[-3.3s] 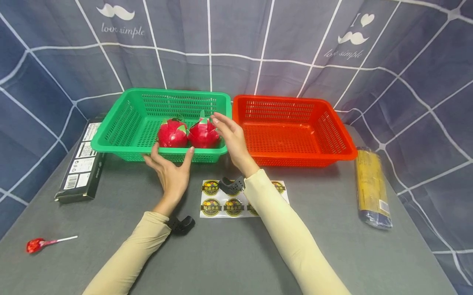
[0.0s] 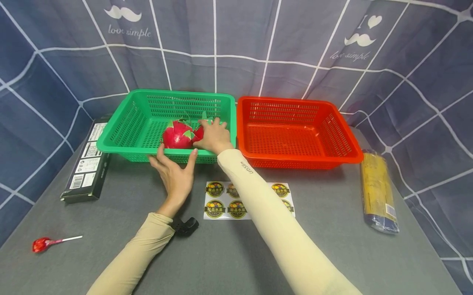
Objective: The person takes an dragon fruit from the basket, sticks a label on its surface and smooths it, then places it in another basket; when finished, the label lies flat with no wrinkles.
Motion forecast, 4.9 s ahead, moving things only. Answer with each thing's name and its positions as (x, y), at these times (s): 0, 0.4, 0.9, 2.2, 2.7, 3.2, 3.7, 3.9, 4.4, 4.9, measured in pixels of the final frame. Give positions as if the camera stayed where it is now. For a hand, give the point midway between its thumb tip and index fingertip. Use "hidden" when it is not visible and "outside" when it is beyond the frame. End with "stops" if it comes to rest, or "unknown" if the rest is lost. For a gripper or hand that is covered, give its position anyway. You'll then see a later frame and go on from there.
red dragon fruit: (201, 134) (202, 133) (202, 133) (203, 129) (210, 128) (215, 134) (224, 164) (228, 183) (242, 231) (239, 250)
right hand: (193, 131) (194, 134) (194, 134) (196, 120) (209, 116) (220, 127) (229, 161) (233, 180) (244, 230) (243, 247)

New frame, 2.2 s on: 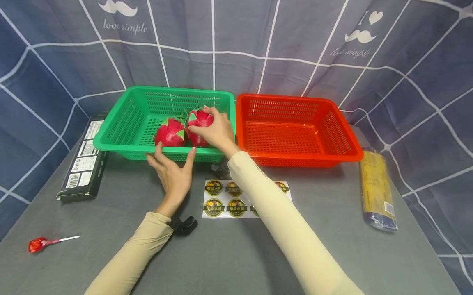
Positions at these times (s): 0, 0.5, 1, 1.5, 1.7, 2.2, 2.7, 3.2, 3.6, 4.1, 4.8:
red dragon fruit: (202, 127) (208, 126) (214, 132) (224, 163) (227, 183) (241, 230) (238, 249) (239, 246) stops
right hand: (195, 118) (208, 114) (219, 125) (229, 160) (232, 180) (244, 230) (242, 247) (243, 241) (248, 239) (267, 210) (240, 175)

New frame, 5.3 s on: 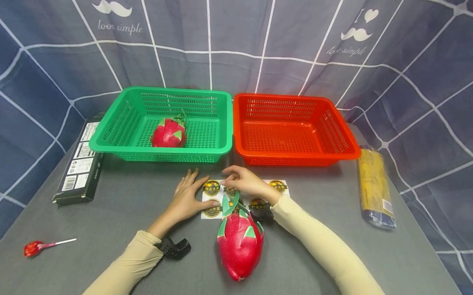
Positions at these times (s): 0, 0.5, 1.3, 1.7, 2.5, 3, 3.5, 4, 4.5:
round yellow and black sticker: (211, 188) (211, 188) (211, 187) (212, 187) (212, 187) (213, 185) (219, 182) (230, 181) (236, 194)
right hand: (220, 180) (214, 182) (214, 185) (212, 187) (214, 186) (216, 184) (222, 180) (232, 181) (241, 195)

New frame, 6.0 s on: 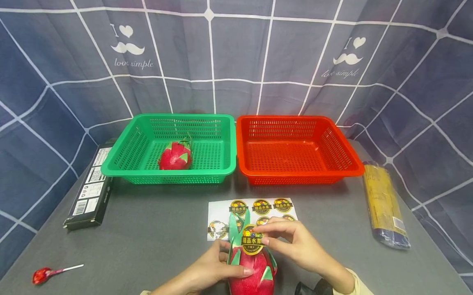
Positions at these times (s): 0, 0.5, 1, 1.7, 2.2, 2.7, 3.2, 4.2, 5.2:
red dragon fruit: (251, 270) (250, 252) (242, 227) (239, 224) (239, 223) (241, 223) (242, 223) (251, 222) (250, 222)
round yellow and black sticker: (252, 240) (252, 240) (247, 242) (241, 240) (240, 238) (244, 237) (245, 238) (254, 240) (252, 239)
left hand: (239, 261) (236, 240) (231, 212) (230, 207) (229, 206) (229, 207) (230, 207) (233, 214) (232, 213)
right hand: (257, 239) (258, 238) (252, 242) (245, 239) (244, 238) (243, 234) (247, 229) (254, 217) (255, 214)

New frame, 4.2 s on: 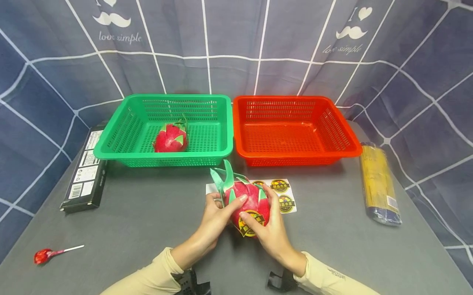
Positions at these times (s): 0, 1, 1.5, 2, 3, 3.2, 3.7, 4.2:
round yellow and black sticker: (251, 223) (249, 221) (247, 222) (248, 220) (249, 222) (249, 223) (240, 226) (240, 227)
right hand: (251, 201) (252, 198) (256, 196) (248, 204) (245, 208) (245, 209) (247, 203) (243, 211)

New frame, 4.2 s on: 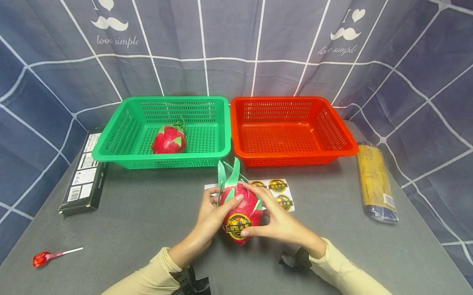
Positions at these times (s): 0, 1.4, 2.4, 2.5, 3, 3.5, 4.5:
red dragon fruit: (239, 211) (245, 213) (277, 182) (279, 173) (269, 140) (264, 113) (257, 132)
round yellow and black sticker: (238, 227) (244, 230) (282, 200) (282, 190) (274, 146) (268, 116) (255, 134)
left hand: (228, 195) (233, 198) (236, 157) (240, 155) (244, 146) stops
right hand: (241, 210) (243, 211) (284, 180) (285, 171) (276, 132) (269, 104) (257, 125)

